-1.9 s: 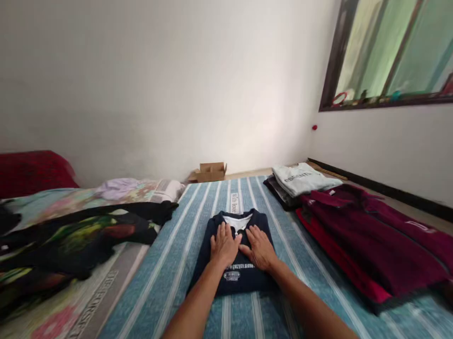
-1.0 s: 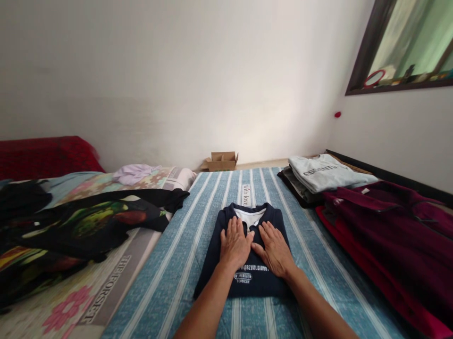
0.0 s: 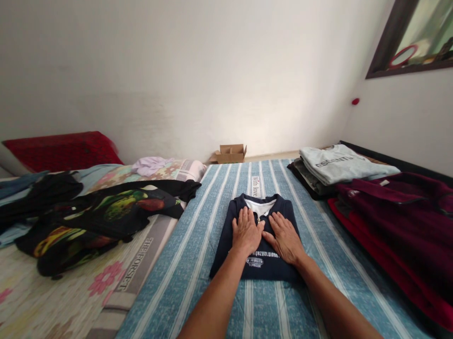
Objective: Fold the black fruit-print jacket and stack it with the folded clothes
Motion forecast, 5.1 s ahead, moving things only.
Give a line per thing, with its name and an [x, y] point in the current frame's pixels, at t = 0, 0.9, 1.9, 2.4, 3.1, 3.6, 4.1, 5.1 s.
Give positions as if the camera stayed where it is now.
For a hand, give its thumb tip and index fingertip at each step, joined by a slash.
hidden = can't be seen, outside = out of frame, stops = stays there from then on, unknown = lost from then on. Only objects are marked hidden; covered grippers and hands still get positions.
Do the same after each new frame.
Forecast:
left hand: [262, 221]/[250, 210] [261, 221]/[250, 210] [259, 238]/[246, 222] [258, 239]/[246, 222] unknown
right hand: [263, 233]/[269, 217] [262, 232]/[269, 217] [262, 255]/[269, 233] unknown

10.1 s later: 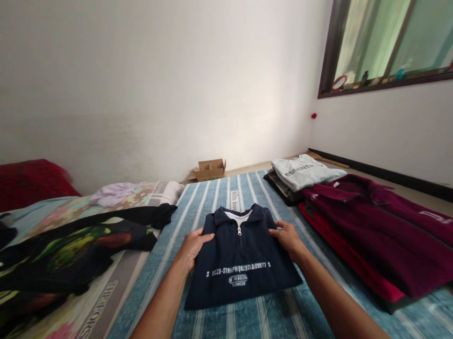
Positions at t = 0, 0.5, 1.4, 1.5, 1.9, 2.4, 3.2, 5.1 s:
navy quarter-zip sweatshirt: [241, 254] [241, 266] [261, 234] [277, 216] [369, 179] [394, 204] [393, 208] [312, 202]
left hand: [216, 236]/[215, 230] [217, 248]/[216, 246] [231, 217]/[229, 207] [244, 206]/[241, 196] [320, 171]/[313, 166] [345, 198]/[336, 193] [349, 199]/[338, 197] [222, 272]/[224, 264]
right hand: [268, 231]/[268, 227] [269, 243]/[268, 244] [292, 200]/[289, 197] [306, 187]/[302, 185] [384, 152]/[372, 154] [406, 183]/[400, 183] [364, 180]/[367, 174] [263, 266]/[260, 249]

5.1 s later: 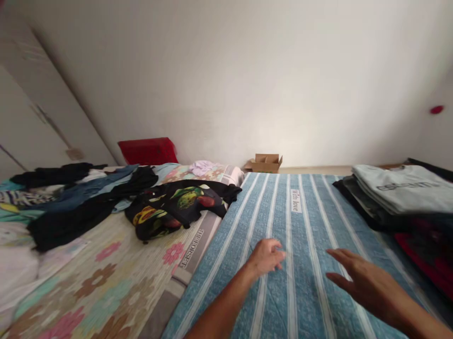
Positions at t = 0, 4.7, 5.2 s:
black fruit-print jacket: [180, 204] [318, 245] [317, 251]
left hand: [284, 255]/[284, 248] [301, 302]/[296, 298] [300, 315]/[296, 308]

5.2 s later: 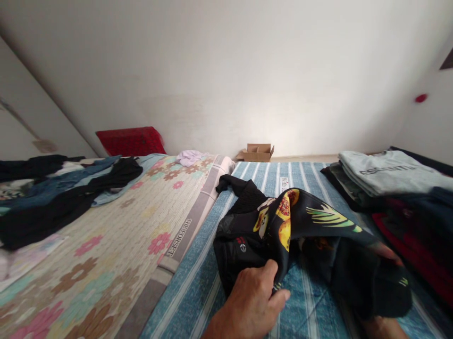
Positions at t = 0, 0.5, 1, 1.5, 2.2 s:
black fruit-print jacket: [297, 234] [295, 247] [304, 239] [301, 234] [302, 234]
left hand: [281, 293]/[277, 287] [276, 261]/[273, 258] [294, 254]/[288, 230] [234, 247]/[239, 218] [234, 183]/[234, 178]

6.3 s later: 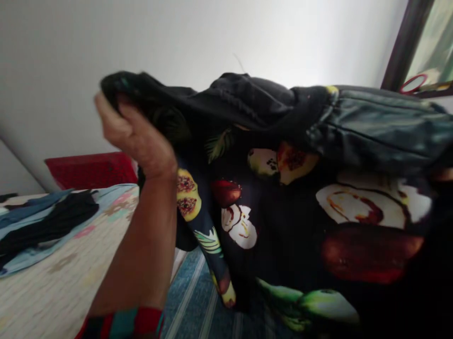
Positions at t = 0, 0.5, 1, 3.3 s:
black fruit-print jacket: [283, 193] [268, 221] [263, 223] [267, 265]
left hand: [120, 96]/[121, 93] [233, 202]/[232, 206] [226, 223]/[223, 227] unknown

